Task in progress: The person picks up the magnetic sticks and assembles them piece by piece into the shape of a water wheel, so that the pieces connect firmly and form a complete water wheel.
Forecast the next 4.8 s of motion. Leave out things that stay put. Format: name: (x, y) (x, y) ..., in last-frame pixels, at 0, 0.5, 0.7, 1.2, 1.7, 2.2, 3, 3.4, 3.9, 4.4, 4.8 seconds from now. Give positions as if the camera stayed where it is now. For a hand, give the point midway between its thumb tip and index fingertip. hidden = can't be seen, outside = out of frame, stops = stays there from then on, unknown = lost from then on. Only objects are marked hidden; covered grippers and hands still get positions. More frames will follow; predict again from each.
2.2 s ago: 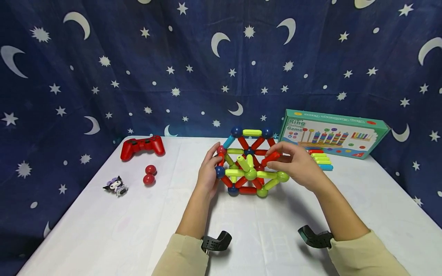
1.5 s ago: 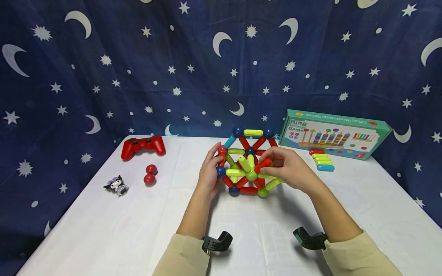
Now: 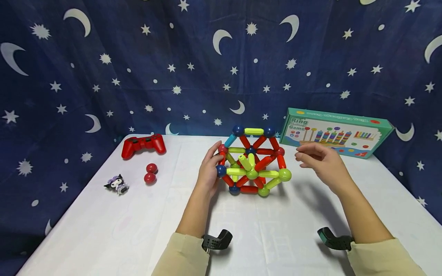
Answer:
blue magnetic stick: (326, 167) (326, 167) (326, 167) (325, 166) (324, 170) (324, 169) (308, 161) (288, 159) (278, 164) stops
red magnetic ball: (150, 179) (150, 179) (150, 179) (151, 177) (193, 159) (264, 143) (276, 152) (271, 151) (271, 151) (274, 153) (274, 152)
left hand: (223, 149) (215, 149) (193, 150) (152, 177) (196, 159) (267, 144) (279, 154) (275, 152) (275, 152) (278, 153) (278, 154)
right hand: (300, 153) (334, 164) (337, 168) (336, 170) (331, 174) (327, 171) (308, 164) (290, 161) (280, 166) stops

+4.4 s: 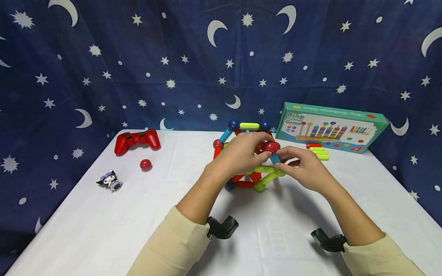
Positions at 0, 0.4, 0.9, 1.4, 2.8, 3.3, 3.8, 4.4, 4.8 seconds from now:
lime green magnetic stick: (322, 157) (322, 157) (322, 157) (322, 157) (309, 161) (287, 130) (242, 139) (222, 157) (223, 157)
left hand: (274, 148) (275, 149) (246, 139) (213, 142) (215, 149) stops
right hand: (276, 162) (279, 161) (310, 159) (328, 162) (311, 156) (293, 129) (247, 139) (224, 157) (226, 158)

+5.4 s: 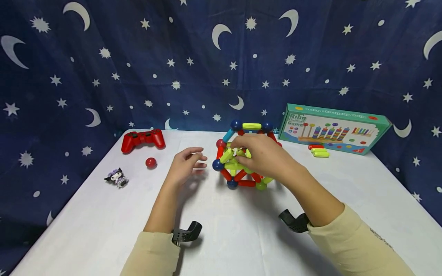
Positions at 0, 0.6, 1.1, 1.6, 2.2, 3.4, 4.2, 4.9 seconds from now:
red magnetic ball: (151, 163) (154, 161) (189, 147) (228, 140) (236, 146) stops
lime green magnetic stick: (321, 154) (321, 154) (321, 154) (321, 154) (321, 154) (316, 153) (315, 162) (289, 135)
left hand: (201, 151) (156, 162) (193, 147) (230, 139) (239, 145) (233, 149) (232, 153) (232, 153)
right hand: (235, 156) (264, 149) (268, 149) (268, 147) (269, 147) (319, 155) (319, 164) (288, 131)

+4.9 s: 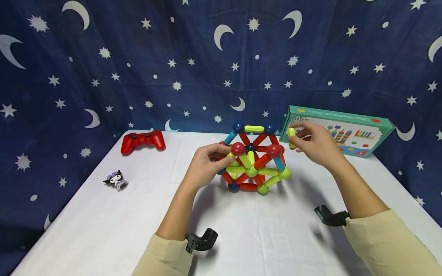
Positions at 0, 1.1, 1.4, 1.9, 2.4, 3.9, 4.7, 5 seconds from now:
lime green magnetic stick: (292, 138) (242, 133) (239, 138) stops
lime green magnetic stick: (323, 153) (323, 153) (323, 153) (323, 153) hidden (317, 160) (295, 148) (284, 139)
right hand: (291, 133) (242, 129) (238, 132) (241, 132) (279, 121) (320, 163) (293, 144) (285, 133)

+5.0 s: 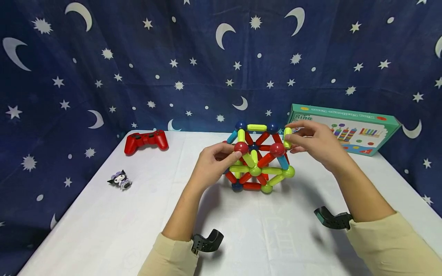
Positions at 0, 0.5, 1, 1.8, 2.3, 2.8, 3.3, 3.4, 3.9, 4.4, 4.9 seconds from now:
lime green magnetic stick: (287, 138) (277, 133) (274, 137) (275, 137) (275, 137) (275, 137) (275, 137) (275, 137) (275, 137) (275, 137) hidden
red magnetic stick: (322, 148) (322, 148) (322, 148) (322, 148) (322, 148) (320, 149) (316, 156) (316, 156) (306, 142) (289, 127) (266, 138)
right hand: (288, 132) (277, 128) (273, 131) (294, 134) (321, 150) (324, 154) (321, 159) (320, 159) (306, 145) (289, 130) (265, 140)

